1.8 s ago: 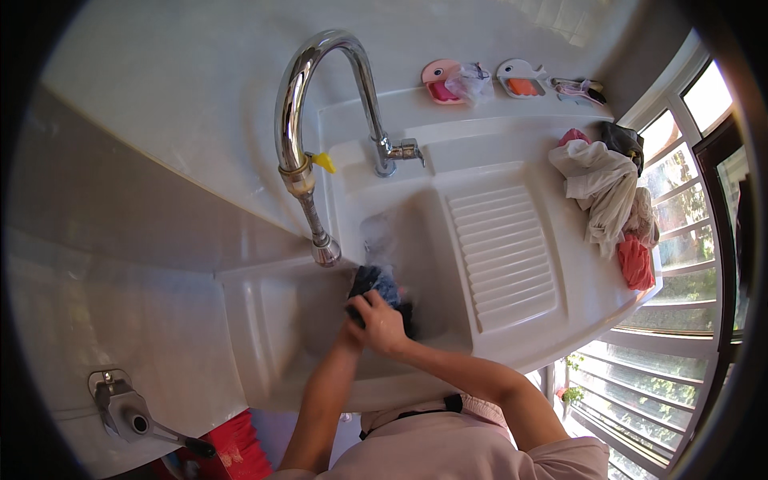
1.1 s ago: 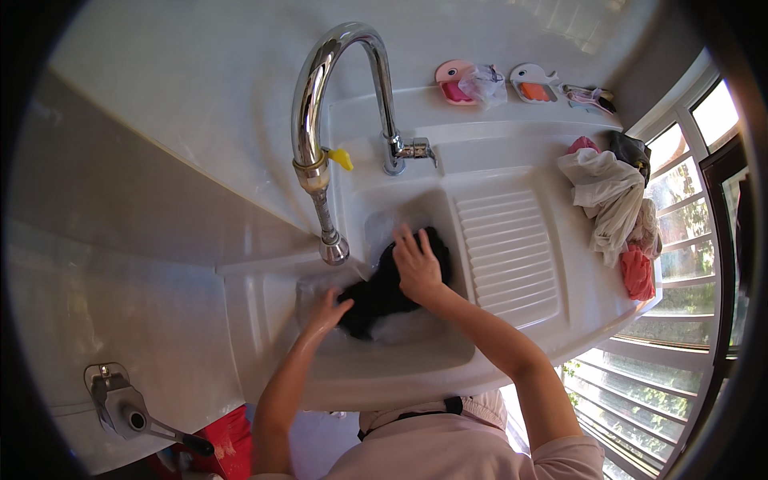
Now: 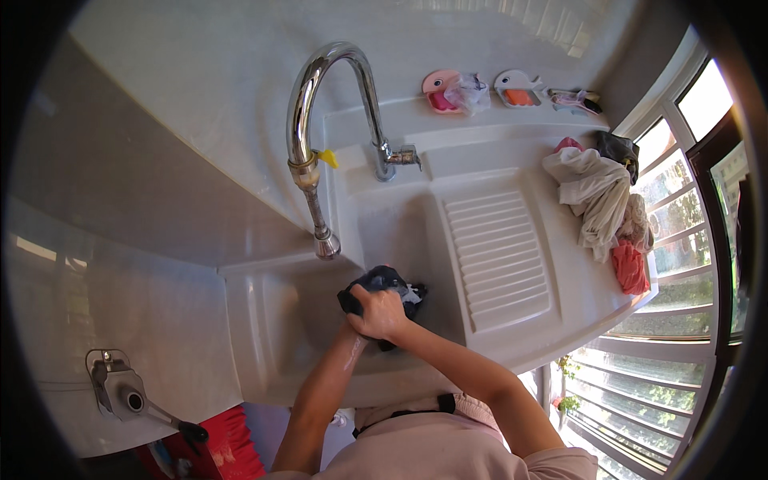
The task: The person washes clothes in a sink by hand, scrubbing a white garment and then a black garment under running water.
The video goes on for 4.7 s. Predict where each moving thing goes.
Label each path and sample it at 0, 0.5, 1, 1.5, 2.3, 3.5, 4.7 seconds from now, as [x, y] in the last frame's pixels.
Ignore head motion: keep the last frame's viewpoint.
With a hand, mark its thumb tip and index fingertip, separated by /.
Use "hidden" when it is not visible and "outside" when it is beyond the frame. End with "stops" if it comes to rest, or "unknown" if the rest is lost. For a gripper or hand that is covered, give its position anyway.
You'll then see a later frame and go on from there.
black garment: [382, 292] [378, 296] [386, 306] [377, 290] [370, 302] [371, 293] [367, 299]
left hand: [370, 269]/[394, 271] [368, 299]/[345, 278] [352, 270]/[369, 270] [364, 272]/[384, 272] [355, 289]/[345, 290] [331, 283]/[342, 283] [350, 280]/[373, 276]
right hand: [352, 311]/[359, 294] [393, 285]/[390, 262] [384, 291]/[376, 280] [351, 319]/[356, 297] [395, 291]/[396, 281] [398, 259]/[414, 253] [343, 312]/[356, 301]

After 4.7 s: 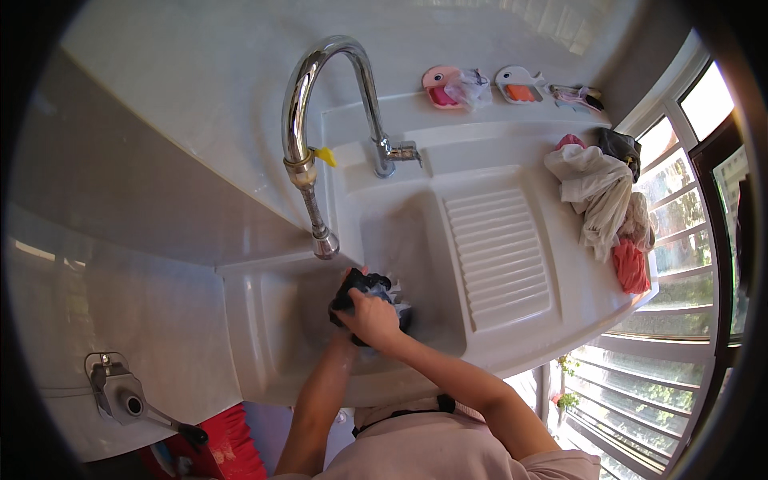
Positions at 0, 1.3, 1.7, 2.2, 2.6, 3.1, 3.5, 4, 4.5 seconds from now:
black garment: [366, 298] [378, 290] [379, 311] [370, 286] [376, 283] [379, 288] [365, 286] [366, 285] [362, 297]
left hand: [349, 278]/[371, 274] [354, 269]/[376, 270] [372, 281]/[393, 280] [366, 296]/[356, 291] [364, 280]/[374, 281] [355, 278]/[381, 276] [327, 292]/[333, 290] [369, 323]/[352, 296] [353, 279]/[365, 273]
right hand: [341, 311]/[355, 299] [365, 311]/[373, 297] [362, 272]/[373, 274] [401, 281]/[402, 276] [384, 282]/[391, 273] [347, 311]/[362, 299] [384, 253]/[406, 236] [399, 298]/[397, 283] [359, 313]/[354, 286]

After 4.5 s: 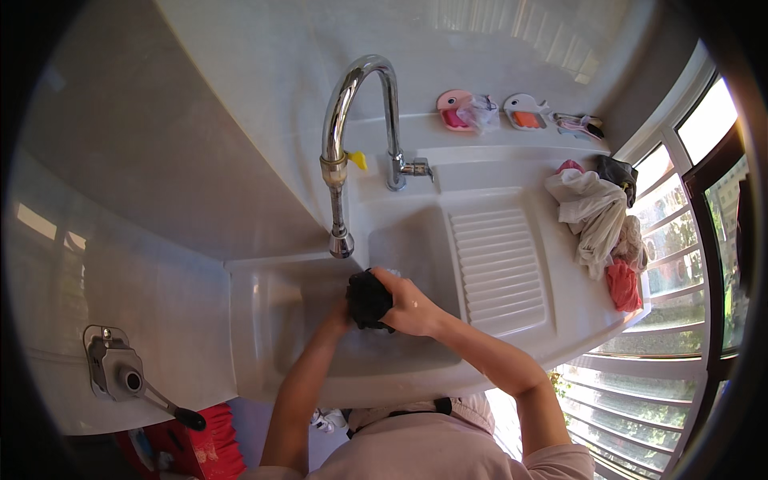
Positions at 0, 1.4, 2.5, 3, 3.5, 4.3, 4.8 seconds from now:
black garment: [368, 300] [376, 293] [361, 296] [380, 301] [383, 305] [372, 294] [380, 294]
left hand: [359, 284]/[370, 281] [349, 282]/[374, 279] [348, 301]/[330, 297] [357, 275]/[389, 274] [375, 282]/[392, 276] [357, 290]/[362, 291] [364, 280]/[394, 282]
right hand: [369, 312]/[365, 286] [364, 323]/[367, 309] [398, 301]/[399, 297] [378, 320]/[375, 307] [374, 267]/[385, 273] [400, 289]/[405, 278] [352, 334]/[355, 324]

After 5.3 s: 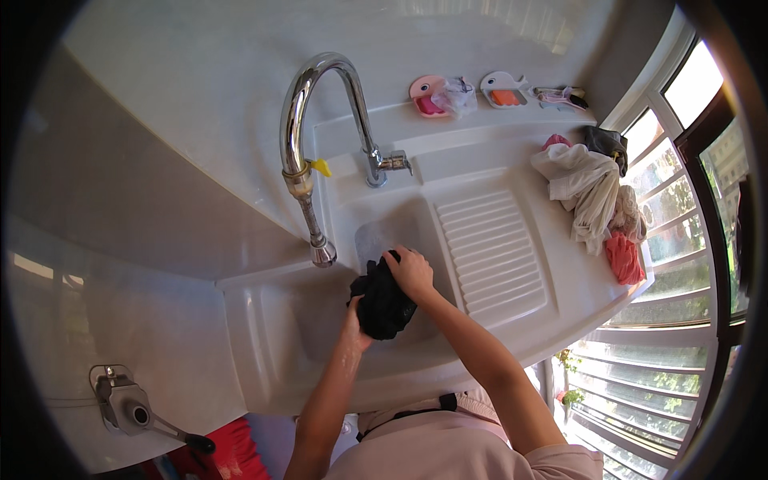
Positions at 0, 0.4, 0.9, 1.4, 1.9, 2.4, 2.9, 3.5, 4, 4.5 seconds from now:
black garment: [383, 299] [406, 300] [402, 311] [362, 309] [370, 294] [354, 305] [389, 270] [389, 254] [387, 259] [371, 288]
left hand: [361, 293]/[377, 288] [302, 295]/[308, 288] [373, 295]/[368, 299] [316, 322]/[306, 311] [359, 333]/[353, 315] [383, 338]/[354, 287] [353, 248]/[368, 236] [395, 279]/[351, 255] [344, 267]/[371, 243] [366, 249]/[391, 263]
right hand: [387, 254]/[398, 255] [409, 342]/[411, 317] [415, 297]/[408, 284] [372, 290]/[369, 258] [375, 300]/[370, 283] [354, 304]/[339, 284] [407, 296]/[419, 246] [417, 231]/[393, 223] [404, 258]/[405, 235] [374, 323]/[363, 305]

